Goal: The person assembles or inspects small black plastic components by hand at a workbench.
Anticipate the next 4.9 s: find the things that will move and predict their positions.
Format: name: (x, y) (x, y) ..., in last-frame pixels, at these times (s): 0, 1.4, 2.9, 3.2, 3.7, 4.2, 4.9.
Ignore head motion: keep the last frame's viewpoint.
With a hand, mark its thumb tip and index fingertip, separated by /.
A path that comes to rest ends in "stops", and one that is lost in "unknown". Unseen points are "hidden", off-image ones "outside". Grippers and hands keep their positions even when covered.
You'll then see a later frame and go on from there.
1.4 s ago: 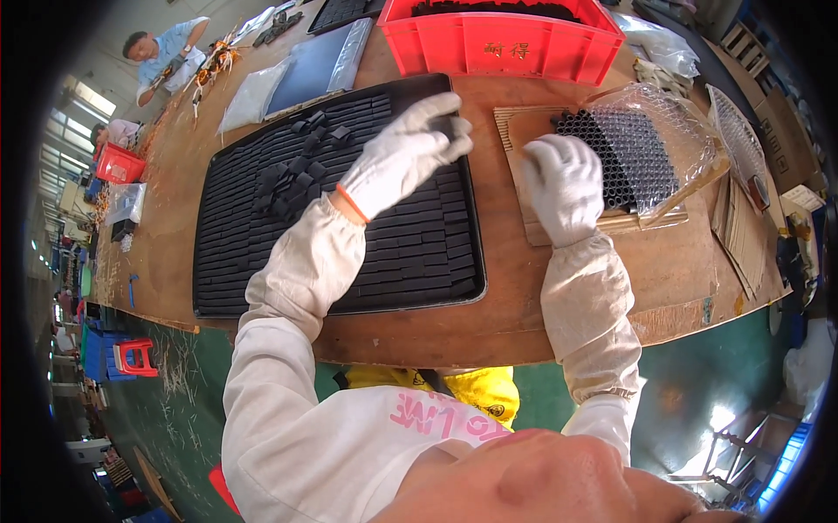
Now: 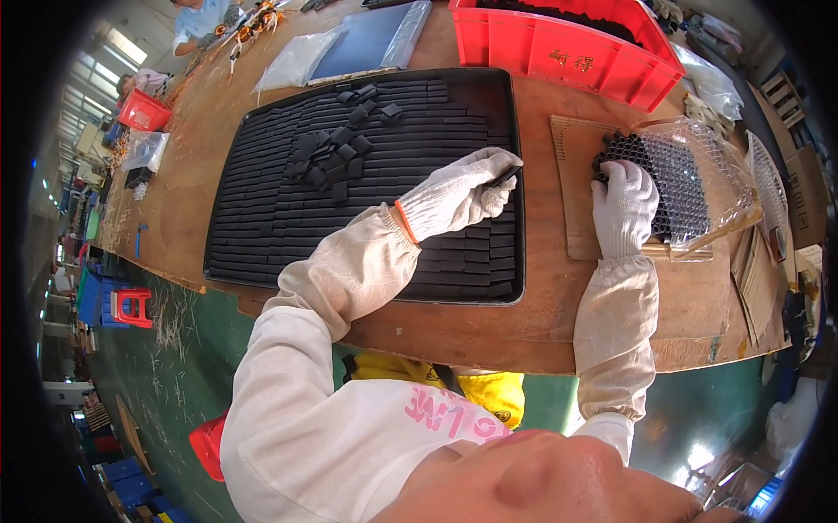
flat black rectangular piece: (505, 175) (535, 190) hidden hidden hidden hidden hidden
flat black rectangular piece: hidden hidden hidden hidden (504, 162) (515, 184) (527, 192)
left hand: (494, 159)/(514, 165) (525, 192)/(529, 195) (460, 91)/(457, 84) (457, 101)/(453, 94) (488, 164)/(510, 151) (499, 172)/(516, 175) (515, 199)/(523, 192)
right hand: (601, 180)/(609, 169) (546, 192)/(554, 177) (528, 196)/(533, 185) (539, 190)/(545, 181) (603, 182)/(615, 177) (567, 182)/(579, 174) (545, 190)/(554, 174)

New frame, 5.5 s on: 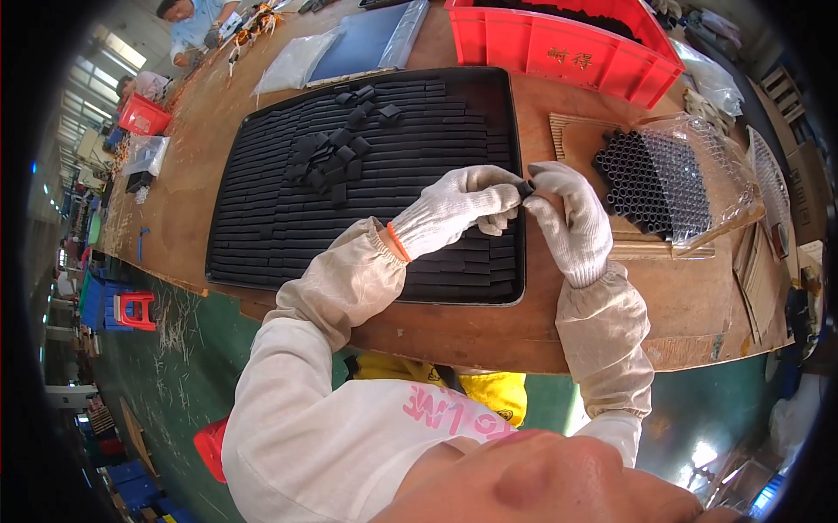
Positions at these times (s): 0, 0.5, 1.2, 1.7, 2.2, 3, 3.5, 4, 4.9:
left hand: (513, 192)/(520, 193) (469, 98)/(465, 83) (333, 114)/(356, 115) (359, 118)/(359, 112) (370, 112)/(369, 106) (169, 346)/(169, 340) (181, 363)/(174, 361) (177, 320)/(174, 308) (356, 164)/(341, 129)
right hand: (525, 204)/(537, 183) (524, 198)/(544, 169) (523, 198)/(537, 169) (523, 196)/(534, 169) (537, 196)/(543, 171) (549, 184)/(550, 159) (561, 176)/(562, 154) (560, 179)/(561, 155) (541, 193)/(546, 170)

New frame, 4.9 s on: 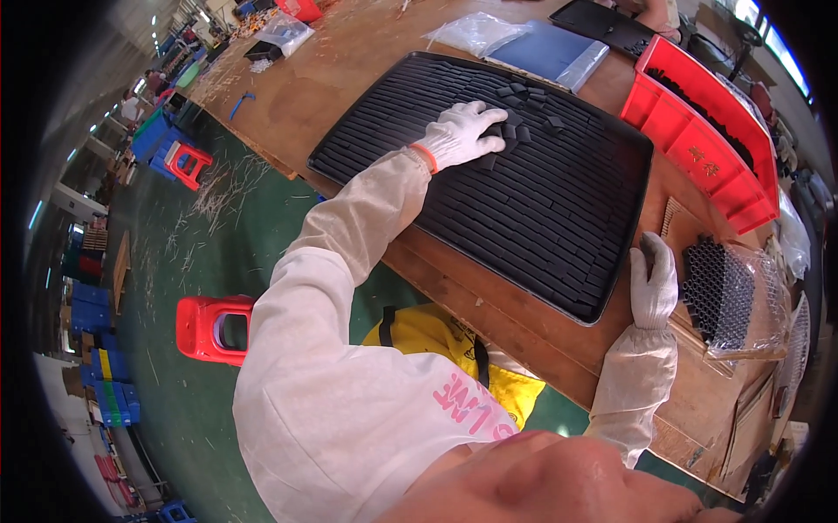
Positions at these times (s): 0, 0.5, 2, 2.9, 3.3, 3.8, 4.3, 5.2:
flat black rectangular piece: hidden hidden hidden (658, 250) (643, 246) (650, 234) (647, 231) (643, 259)
left hand: (502, 146)/(502, 111) (461, 93)/(467, 63) (623, 231)/(628, 237) (626, 214)/(633, 234) (637, 230)/(641, 246) (641, 231)/(643, 243) (640, 226)/(644, 239) (635, 263)/(634, 258)
right hand: (636, 252)/(648, 236) (635, 251)/(648, 235) (605, 259)/(625, 233) (661, 257)/(665, 245) (653, 256)/(658, 245) (665, 268)/(678, 261) (679, 291)/(691, 295) (649, 266)/(657, 264)

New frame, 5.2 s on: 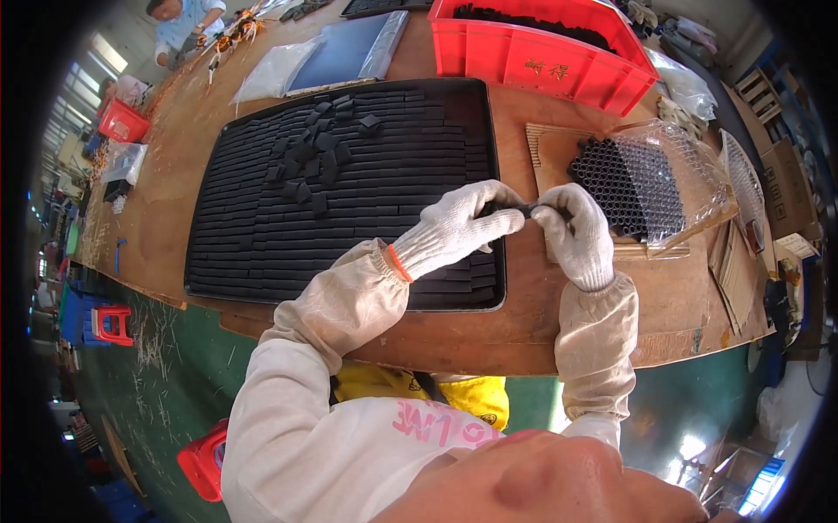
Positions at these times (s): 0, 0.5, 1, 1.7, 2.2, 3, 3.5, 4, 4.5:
handful of flat black pieces: (486, 211) hidden hidden (468, 217) (470, 231) (479, 218) stops
small black ring: hidden hidden hidden hidden hidden hidden hidden (552, 195) (522, 216)
left hand: (517, 219)/(516, 212) (514, 210)/(513, 207) (453, 117)/(449, 105) (496, 198)/(520, 178) (496, 209)/(523, 205) (489, 188)/(520, 206) (485, 180)/(519, 199) (498, 198)/(514, 216) (511, 213)/(505, 216)
right hand: (535, 213)/(543, 207) (518, 219)/(530, 205) (524, 205)/(533, 196) (571, 197)/(578, 190) (574, 199)/(584, 194) (572, 204)/(579, 193) (577, 209)/(585, 195) (547, 204)/(556, 185) (515, 225)/(512, 203)

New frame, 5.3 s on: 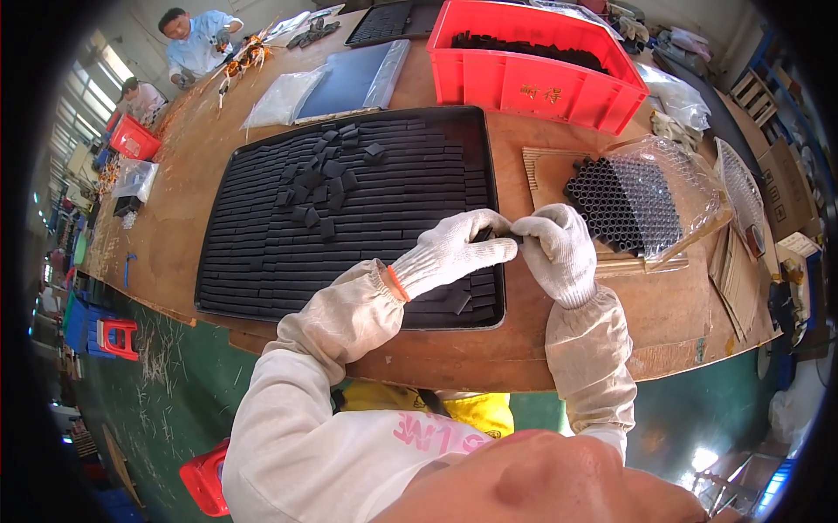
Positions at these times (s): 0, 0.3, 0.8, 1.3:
small black ring: (525, 231) (527, 229) (537, 218) hidden
right hand: (528, 238)/(521, 227) (529, 233)/(541, 219) (534, 230)/(540, 216) (532, 232)/(536, 224)

